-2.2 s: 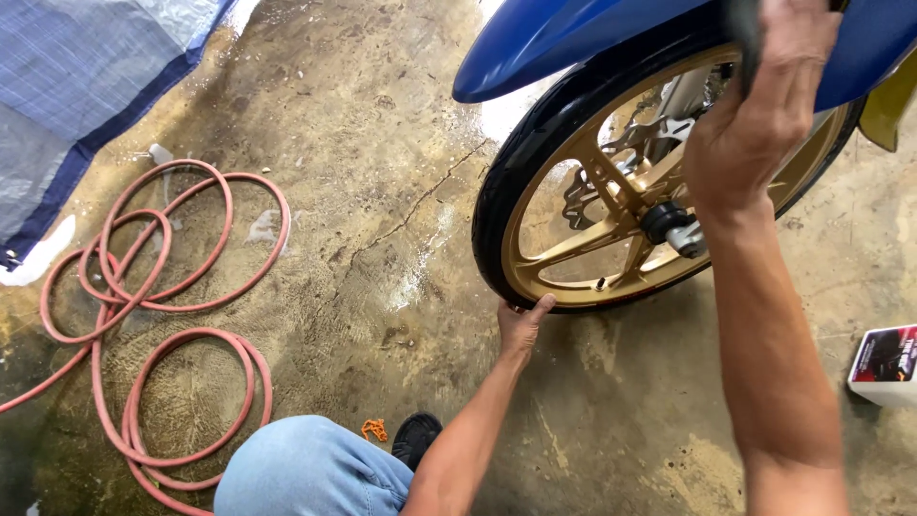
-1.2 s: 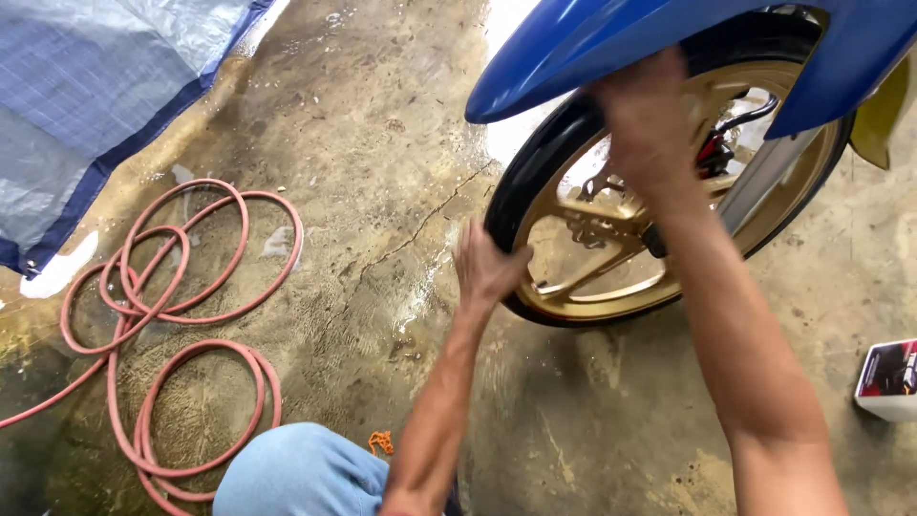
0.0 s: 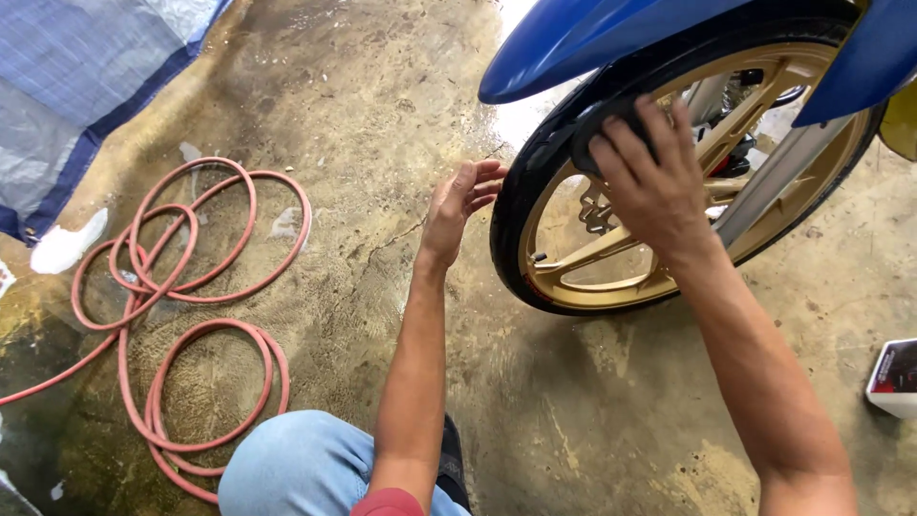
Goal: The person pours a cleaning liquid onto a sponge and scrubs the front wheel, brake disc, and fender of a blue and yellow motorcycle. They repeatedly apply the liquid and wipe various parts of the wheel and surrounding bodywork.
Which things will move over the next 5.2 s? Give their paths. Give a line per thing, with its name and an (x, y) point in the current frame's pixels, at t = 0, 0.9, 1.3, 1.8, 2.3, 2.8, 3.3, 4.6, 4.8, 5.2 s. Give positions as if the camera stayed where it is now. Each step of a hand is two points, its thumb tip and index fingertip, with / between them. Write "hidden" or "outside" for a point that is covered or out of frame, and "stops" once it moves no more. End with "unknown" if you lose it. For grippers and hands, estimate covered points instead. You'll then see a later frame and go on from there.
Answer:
round black sponge: (608, 132) (605, 131) (510, 260) (576, 91) (532, 200) (494, 256) hidden outside outside outside
left hand: (466, 165)/(498, 160) (486, 172)/(484, 158) (474, 171)/(473, 158) (464, 173)/(467, 161) (460, 172)/(460, 162) (469, 163)/(469, 152) (578, 171)/(586, 161) outside outside outside
right hand: (594, 156)/(587, 140) (605, 144)/(591, 140) (516, 266)/(502, 256) (579, 129)/(546, 117) (555, 221)/(528, 212) (484, 266)/(494, 280) unknown

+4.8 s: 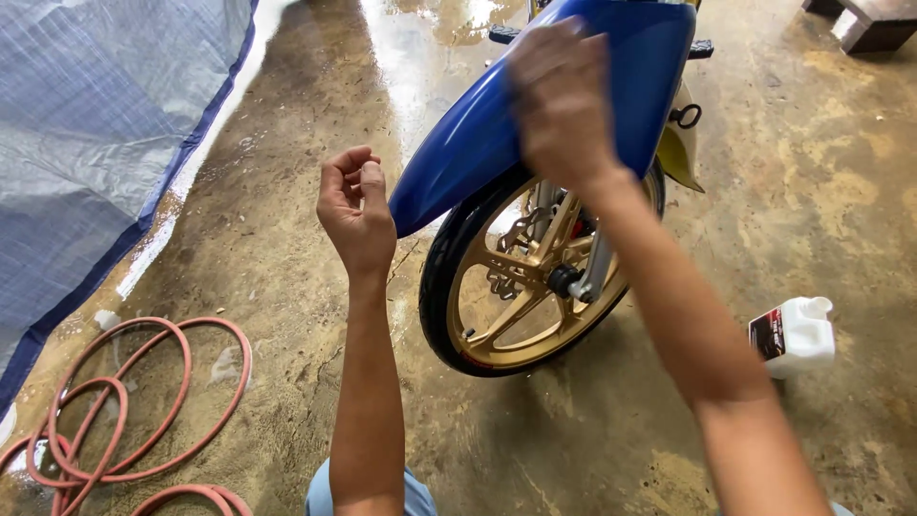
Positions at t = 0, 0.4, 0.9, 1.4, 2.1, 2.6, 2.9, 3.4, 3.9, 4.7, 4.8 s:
round black sponge: (527, 64) (490, 87) (623, 165) (553, 29) (530, 16) (397, 212) (637, 54) outside (700, 24) (631, 55) (615, 59)
left hand: (370, 164)/(372, 154) (351, 166)/(355, 158) (377, 163)/(376, 153) (370, 176)/(378, 177) (329, 177)/(351, 176) (323, 165)/(338, 162) (368, 150)/(378, 145) (440, 130)/(442, 123) (576, 122)/(571, 113) (653, 113)/(644, 100) (621, 98)/(616, 83)
right hand: (526, 99)/(519, 46) (502, 115)/(462, 99) (609, 188)/(611, 153) (539, 59)/(530, 45) (514, 21)/(530, 26) (425, 241)/(390, 239) (622, 105)/(617, 56) (692, 5)/outside (703, 34)/(707, 9) (624, 83)/(635, 33) unknown

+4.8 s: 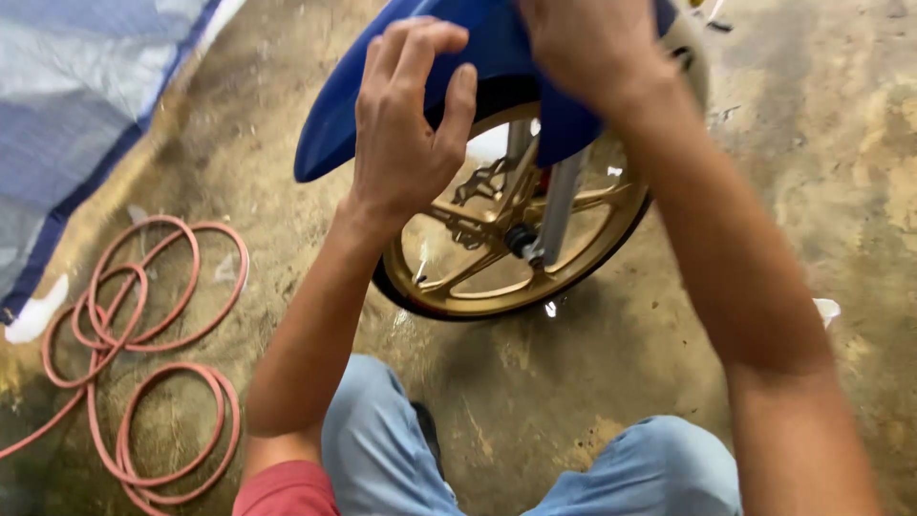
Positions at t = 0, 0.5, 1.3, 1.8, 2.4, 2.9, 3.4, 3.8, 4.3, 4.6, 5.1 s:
round black sponge: outside (446, 22) (321, 54) outside outside outside (551, 36) (622, 91) outside outside outside
gold motorcycle wheel with black tire: (509, 218) (509, 218) (500, 241) (585, 252) (530, 248) (540, 262) (531, 249) hidden hidden hidden hidden
left hand: (464, 68)/(465, 47) outside (354, 236)/(375, 236) (424, 305)/(421, 281) (576, 312)/(518, 276) (614, 352)/(546, 284) (555, 343)/(532, 281) (513, 335)/(516, 299) (523, 329)/(508, 300) (555, 352)/(491, 355) (527, 366)/(473, 321)

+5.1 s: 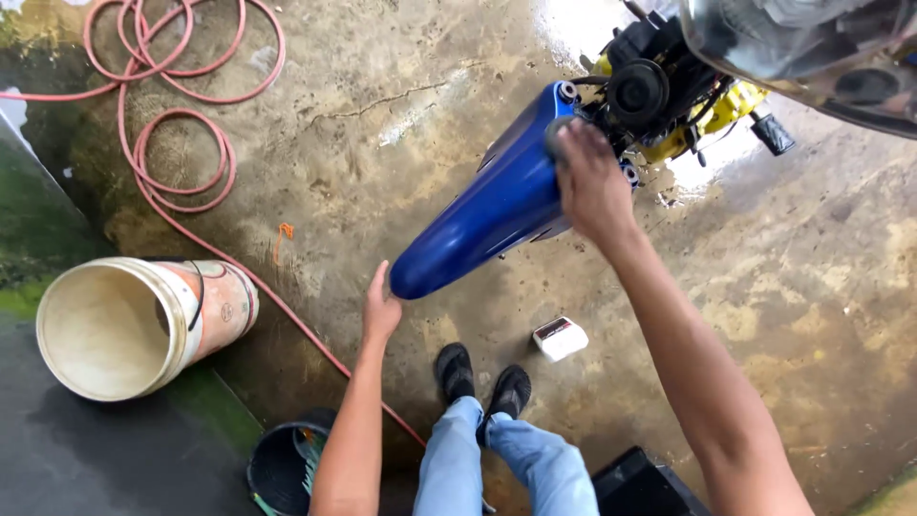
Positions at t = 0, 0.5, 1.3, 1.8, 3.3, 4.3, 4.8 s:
round black sponge: (566, 139) (402, 255) (388, 251) (466, 251) (579, 221) (570, 221) (587, 179)
left hand: (394, 295)/(386, 259) (408, 308)/(392, 281) (501, 387)/(480, 375) (513, 345)/(487, 335) (538, 257)/(518, 244) (542, 264)/(525, 250) (531, 267)/(513, 254)
right hand: (560, 163)/(557, 132) (403, 279)/(389, 265) (396, 273)/(375, 269) (489, 272)/(461, 276) (574, 230)/(566, 244) (583, 230)/(575, 227) (579, 197)/(588, 184)

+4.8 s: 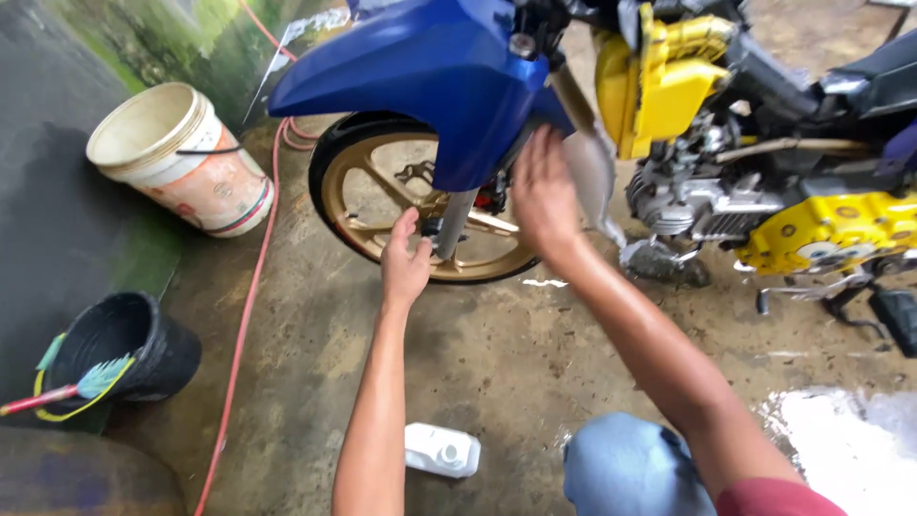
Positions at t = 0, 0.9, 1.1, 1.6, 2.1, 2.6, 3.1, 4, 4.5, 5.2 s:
round black sponge: (533, 146) (559, 133) (562, 144) (599, 204) (560, 89) (560, 89) (567, 96) (597, 234) (611, 201) (613, 224)
left hand: (425, 242)/(414, 209) (427, 240)/(420, 210) (428, 242)/(419, 212) (437, 245)/(430, 215) (437, 237)/(435, 211) (431, 237)/(428, 211) (448, 227)/(442, 202) (465, 230)/(451, 201) stops
right hand: (523, 181)/(527, 143) (574, 170)/(546, 140) (578, 168)/(552, 142) (597, 234)/(596, 197) (555, 116)/(576, 74) (551, 110)/(572, 63) (563, 131)/(569, 77) (591, 259)/(596, 227) (603, 219)/(600, 200) (612, 237)/(609, 222)

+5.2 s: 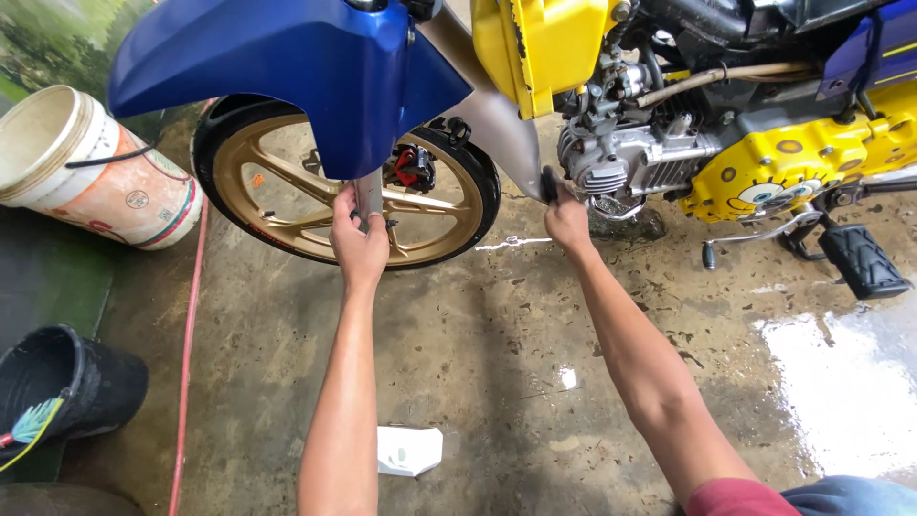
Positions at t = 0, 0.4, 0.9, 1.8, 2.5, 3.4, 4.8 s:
round black sponge: (549, 185) (527, 138) (431, 65) (348, 142) (341, 206) (236, 141) (209, 140)
left hand: (376, 215)/(355, 188) (376, 213)/(356, 187) (375, 211)/(357, 182) (335, 224)/(323, 198) (332, 237)/(318, 218) (278, 158)/(224, 126) (217, 149)/(215, 136)
right hand: (549, 199)/(545, 183) (521, 146)/(535, 111) (407, 95)/(422, 40) (378, 172)/(325, 166) (363, 227)/(331, 224) (362, 214)/(379, 191) (356, 209)/(369, 187)

